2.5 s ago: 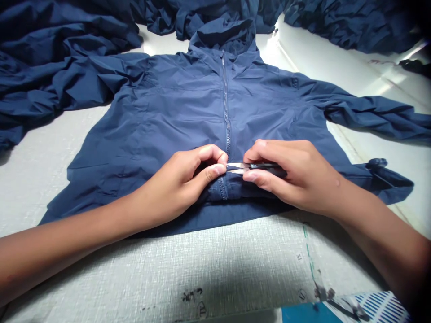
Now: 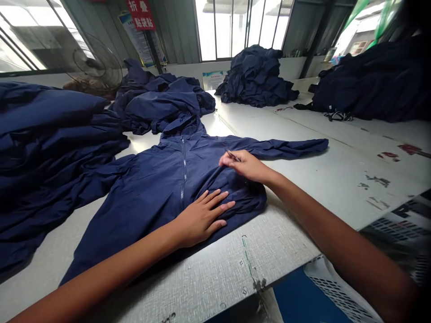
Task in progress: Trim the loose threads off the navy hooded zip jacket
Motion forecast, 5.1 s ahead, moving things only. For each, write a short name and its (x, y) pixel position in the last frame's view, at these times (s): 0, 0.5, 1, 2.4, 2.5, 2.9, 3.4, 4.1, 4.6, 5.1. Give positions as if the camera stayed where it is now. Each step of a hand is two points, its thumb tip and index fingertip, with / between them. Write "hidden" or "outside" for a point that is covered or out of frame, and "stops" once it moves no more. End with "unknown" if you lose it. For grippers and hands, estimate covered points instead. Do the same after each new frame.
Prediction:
navy hooded zip jacket: (184, 175) (180, 173) (181, 176) (183, 173) (182, 173) (179, 173) (180, 174) (184, 173) (180, 178) (172, 185)
metal thread snips: (233, 157) (239, 183) (236, 175) (247, 181) (247, 181) (232, 182) (240, 185) (241, 191) (244, 190) (245, 181)
left hand: (226, 223)/(236, 204) (218, 203)/(212, 204) (212, 206)/(214, 204) (206, 183)/(206, 196) (207, 183)/(204, 196) (213, 202)/(207, 188) (216, 224)/(215, 215) (218, 231)/(234, 216) (213, 240)/(227, 216) (133, 248)/(152, 238)
right hand: (223, 162)/(224, 167) (234, 190)/(235, 187) (230, 178)/(237, 180) (248, 191)/(239, 182) (247, 190)/(238, 182) (231, 199)/(225, 186) (239, 197)/(229, 186) (244, 205)/(228, 187) (247, 209)/(230, 188) (238, 190)/(236, 178)

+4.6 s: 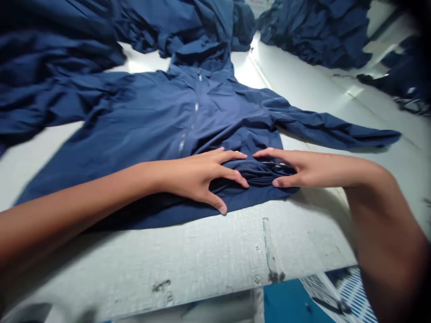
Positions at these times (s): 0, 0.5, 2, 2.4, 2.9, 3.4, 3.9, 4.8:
navy hooded zip jacket: (194, 118) (180, 128) (179, 130) (177, 130) (175, 134) (174, 136) (173, 135) (182, 133)
metal thread snips: (276, 164) (283, 152) (200, 170) (189, 172) (182, 184) (181, 184) (181, 184) (201, 165)
left hand: (224, 213)/(246, 189) (116, 197)/(142, 190) (167, 181)/(167, 183) (159, 174)/(160, 180) (160, 173)/(162, 178) (163, 173)/(164, 179) (164, 174)/(164, 180) (167, 279)/(158, 279)
right hand: (274, 187)/(254, 156) (268, 161)/(266, 145) (189, 179)/(187, 181) (185, 180)/(182, 174) (184, 189)/(184, 184) (184, 188)/(182, 186) (183, 187)/(184, 188) (193, 167)/(194, 165)

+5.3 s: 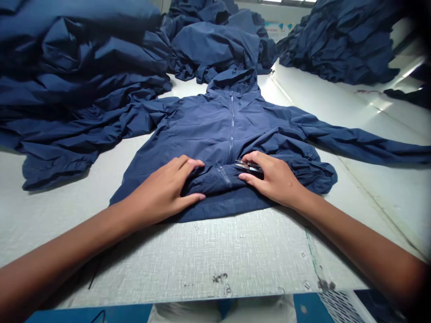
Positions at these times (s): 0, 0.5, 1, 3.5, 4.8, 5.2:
navy hooded zip jacket: (231, 144) (229, 139) (232, 141) (235, 145) (239, 169) (242, 157)
metal thread snips: (249, 167) (256, 185) (270, 161) hidden hidden hidden
left hand: (204, 192)/(206, 170) (192, 159)/(189, 166) (181, 169)/(187, 165) (87, 211)/(114, 203) (122, 193)/(131, 187) (134, 174)/(139, 149)
right hand: (241, 174)/(242, 165) (247, 175)/(240, 173) (261, 161)/(257, 163) unknown

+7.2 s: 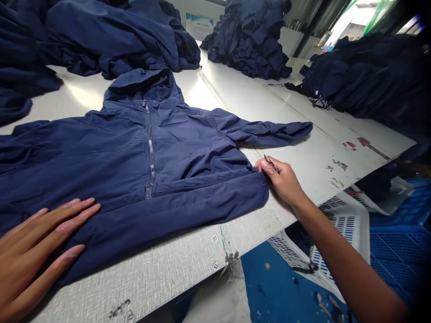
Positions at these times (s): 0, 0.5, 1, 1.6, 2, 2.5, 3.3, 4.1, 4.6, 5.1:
navy hooded zip jacket: (152, 161) (155, 167) (162, 167) (162, 167) (162, 167) (162, 167) (163, 169) (177, 171) stops
metal thread snips: (272, 165) (272, 185) (257, 177) (220, 130) (226, 132) (230, 127) (195, 106) (152, 99) stops
right hand: (261, 163)/(257, 172) (258, 182)/(264, 182) (245, 170)/(228, 160) (219, 131)/(209, 123) (221, 131)/(215, 137) (224, 127)/(217, 132) (182, 104)/(178, 111) (150, 106)/(152, 99) (152, 109)/(153, 102) (149, 107)/(149, 100)

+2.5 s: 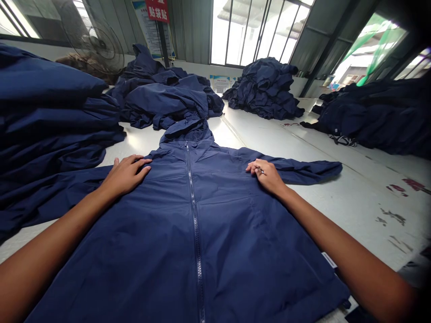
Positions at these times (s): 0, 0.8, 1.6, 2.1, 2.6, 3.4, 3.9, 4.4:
navy hooded zip jacket: (194, 206) (196, 210) (204, 209) (207, 210) (205, 210) (196, 216) (202, 211) (194, 212)
metal thread snips: (260, 170) (229, 155) (189, 143) (190, 146) (190, 145) outside (195, 160) hidden
left hand: (149, 166)/(151, 162) (171, 159)/(170, 155) (188, 152)/(186, 146) (189, 150)/(186, 144) (184, 141)/(182, 137) (163, 131)/(164, 136) (168, 126)/(166, 130) (155, 131)/(147, 129)
right hand: (254, 171)/(247, 175) (220, 154)/(215, 158) (187, 149)/(189, 143) (189, 153)/(190, 147) (187, 151)/(188, 145) (204, 288)/(199, 303) (189, 165)/(193, 163) (193, 170)/(197, 165)

